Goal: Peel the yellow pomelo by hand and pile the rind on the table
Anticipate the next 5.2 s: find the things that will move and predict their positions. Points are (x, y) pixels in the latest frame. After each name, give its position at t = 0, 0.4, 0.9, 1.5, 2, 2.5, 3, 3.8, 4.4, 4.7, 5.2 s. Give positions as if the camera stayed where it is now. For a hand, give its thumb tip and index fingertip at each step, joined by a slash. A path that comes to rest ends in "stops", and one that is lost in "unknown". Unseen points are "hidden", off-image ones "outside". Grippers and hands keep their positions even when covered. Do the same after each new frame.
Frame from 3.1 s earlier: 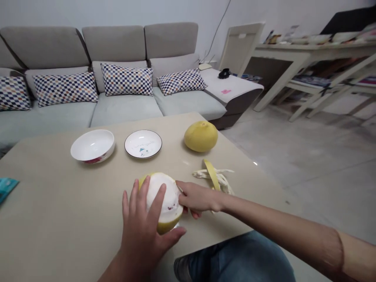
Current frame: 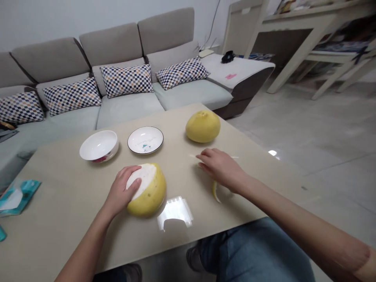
partly peeled pomelo: (146, 190) (148, 188) (149, 190) (154, 193) (157, 191) (155, 193) (157, 191) (162, 191) (168, 195) (172, 195) (175, 197)
left hand: (139, 177)/(141, 169) (141, 164)/(147, 163) (151, 167)/(154, 168) (157, 169)/(159, 170) (161, 167)/(160, 170) (166, 166)/(165, 167) (156, 164)/(161, 166) (151, 169)/(158, 167) (154, 189)/(156, 177) (163, 191)/(163, 179) (163, 195)/(166, 182)
right hand: (200, 162)/(197, 160) (160, 191)/(150, 183) (158, 204)/(154, 192) (165, 204)/(166, 202) (169, 203)/(176, 201) (162, 204)/(160, 196) (166, 205)/(164, 202) (170, 199)/(175, 197) (186, 202)/(179, 178) (194, 202)/(183, 178) (195, 203)/(183, 185)

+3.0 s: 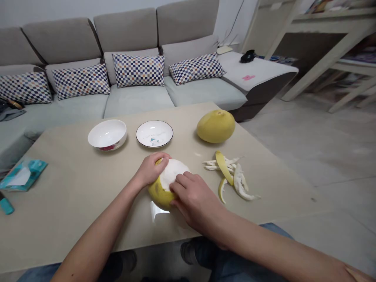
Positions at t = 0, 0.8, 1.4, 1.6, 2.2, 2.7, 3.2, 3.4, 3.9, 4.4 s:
partly peeled pomelo: (167, 184) (173, 186) (179, 190) (183, 190) (185, 193) (182, 192) (178, 192) stops
left hand: (168, 158)/(173, 160) (163, 162)/(169, 161) (165, 182)/(168, 171) (174, 185)/(175, 173) (175, 189)/(178, 176) (165, 189)/(171, 176) (160, 187)/(165, 175) (159, 186)/(163, 175) (157, 191)/(161, 178) (160, 194)/(164, 181)
right hand: (175, 199)/(174, 196) (181, 194)/(187, 193) (196, 199)/(191, 174) (204, 200)/(195, 175) (205, 200)/(193, 182) (202, 203)/(194, 179) (200, 207)/(192, 176) (201, 202)/(189, 176) (195, 198)/(188, 182) (203, 195)/(191, 191)

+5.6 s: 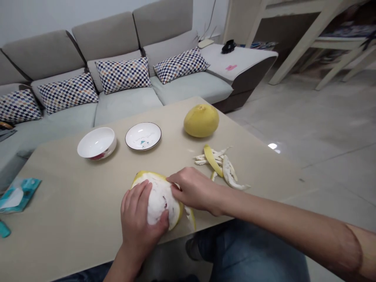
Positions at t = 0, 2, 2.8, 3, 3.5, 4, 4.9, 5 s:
partly peeled pomelo: (157, 201) (155, 202) (158, 203) (158, 203) (160, 203) (154, 205) (145, 192) (146, 192)
thin rind strip: (190, 216) (187, 202) (193, 198) (194, 195) (196, 188) (186, 163) (196, 183) (196, 183)
left hand: (163, 207)/(152, 185) (158, 214)/(149, 189) (161, 220)/(154, 193) (161, 220)/(155, 194) (160, 221)/(158, 192) (148, 228)/(144, 197) (129, 187)/(131, 173) (134, 193)/(135, 176)
right hand: (175, 186)/(176, 192) (162, 184)/(166, 184) (163, 187)/(167, 189) (166, 190)/(170, 191) (166, 183)/(171, 183) (164, 152)/(173, 159) (166, 191)/(161, 166) (155, 202)/(155, 168)

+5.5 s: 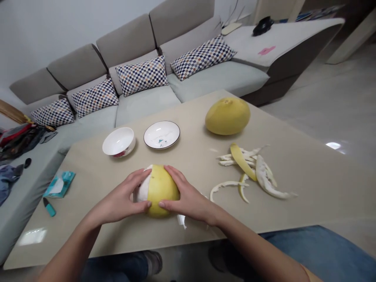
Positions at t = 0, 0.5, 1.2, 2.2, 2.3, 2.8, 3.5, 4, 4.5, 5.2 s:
partly peeled pomelo: (157, 191) (157, 187) (152, 188) (157, 191) (156, 193) (152, 194) (152, 194) (152, 196) (155, 200) (156, 203)
long yellow rind strip: hidden hidden hidden (147, 191) (146, 198) (150, 201) (153, 177) (159, 204) (158, 207) (157, 207)
left hand: (147, 202)/(151, 171) (145, 198)/(152, 168) (140, 191)/(148, 170) (146, 192)/(154, 172) (149, 195)/(158, 175) (155, 195)/(165, 176) (153, 175)/(160, 173) (153, 185)/(162, 180) (156, 193)/(165, 177) (155, 185)/(167, 176)
right hand: (159, 205)/(165, 167) (152, 208)/(162, 168) (149, 199)/(159, 165) (157, 205)/(165, 168) (158, 209)/(165, 169) (155, 204)/(165, 172) (155, 209)/(163, 174) (153, 212)/(161, 179) (158, 221)/(164, 187) (163, 226)/(166, 191)

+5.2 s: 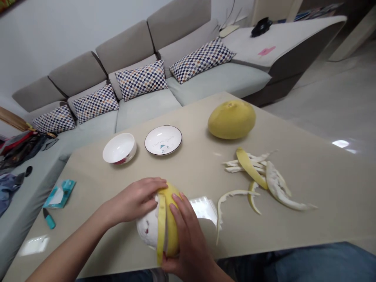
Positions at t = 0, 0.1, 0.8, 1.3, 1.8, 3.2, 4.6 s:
long yellow rind strip: (161, 223) (160, 222) (161, 215) (152, 224) (145, 215) (143, 209) (125, 188)
left hand: (157, 197)/(170, 188) (157, 197)/(170, 188) (160, 184)/(167, 180) (152, 199)/(162, 185) (154, 188)/(160, 183) (155, 186)/(152, 192) (148, 181)/(141, 190)
right hand: (168, 244)/(170, 205) (166, 243)/(169, 205) (166, 244)/(165, 206) (163, 255)/(163, 222) (160, 250)/(160, 217) (161, 256)/(162, 226) (170, 262)/(178, 221)

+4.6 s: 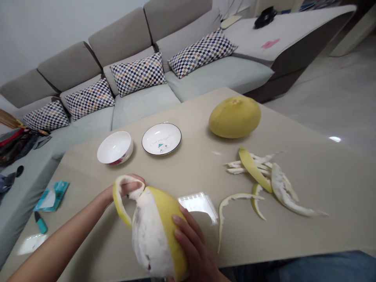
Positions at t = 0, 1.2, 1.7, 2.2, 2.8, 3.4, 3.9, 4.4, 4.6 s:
partly peeled pomelo: (159, 233) (158, 235) (154, 233) (154, 232) (155, 231) (163, 221) (160, 211) (164, 207) (165, 207)
thin rind strip: (229, 199) (229, 199) (229, 199) (231, 185) (222, 165) (215, 150) stops
long yellow rind strip: (118, 195) (241, 194) (290, 204) (286, 207) (278, 172) (258, 169) stops
left hand: (145, 186)/(137, 195) (222, 185)/(218, 172) (243, 202)/(229, 197) (245, 174)/(236, 172) (256, 166)/(253, 147) (159, 226)/(160, 195) (156, 177)/(163, 176) (169, 177)/(175, 180) (171, 180)/(176, 180)
right hand: (168, 279)/(177, 232) (166, 264)/(175, 223) (152, 259)/(163, 213) (152, 260)/(163, 210) (153, 266)/(165, 213) (169, 247)/(178, 201) (178, 218)/(164, 209) (178, 223)/(171, 219) (180, 226)/(176, 226)

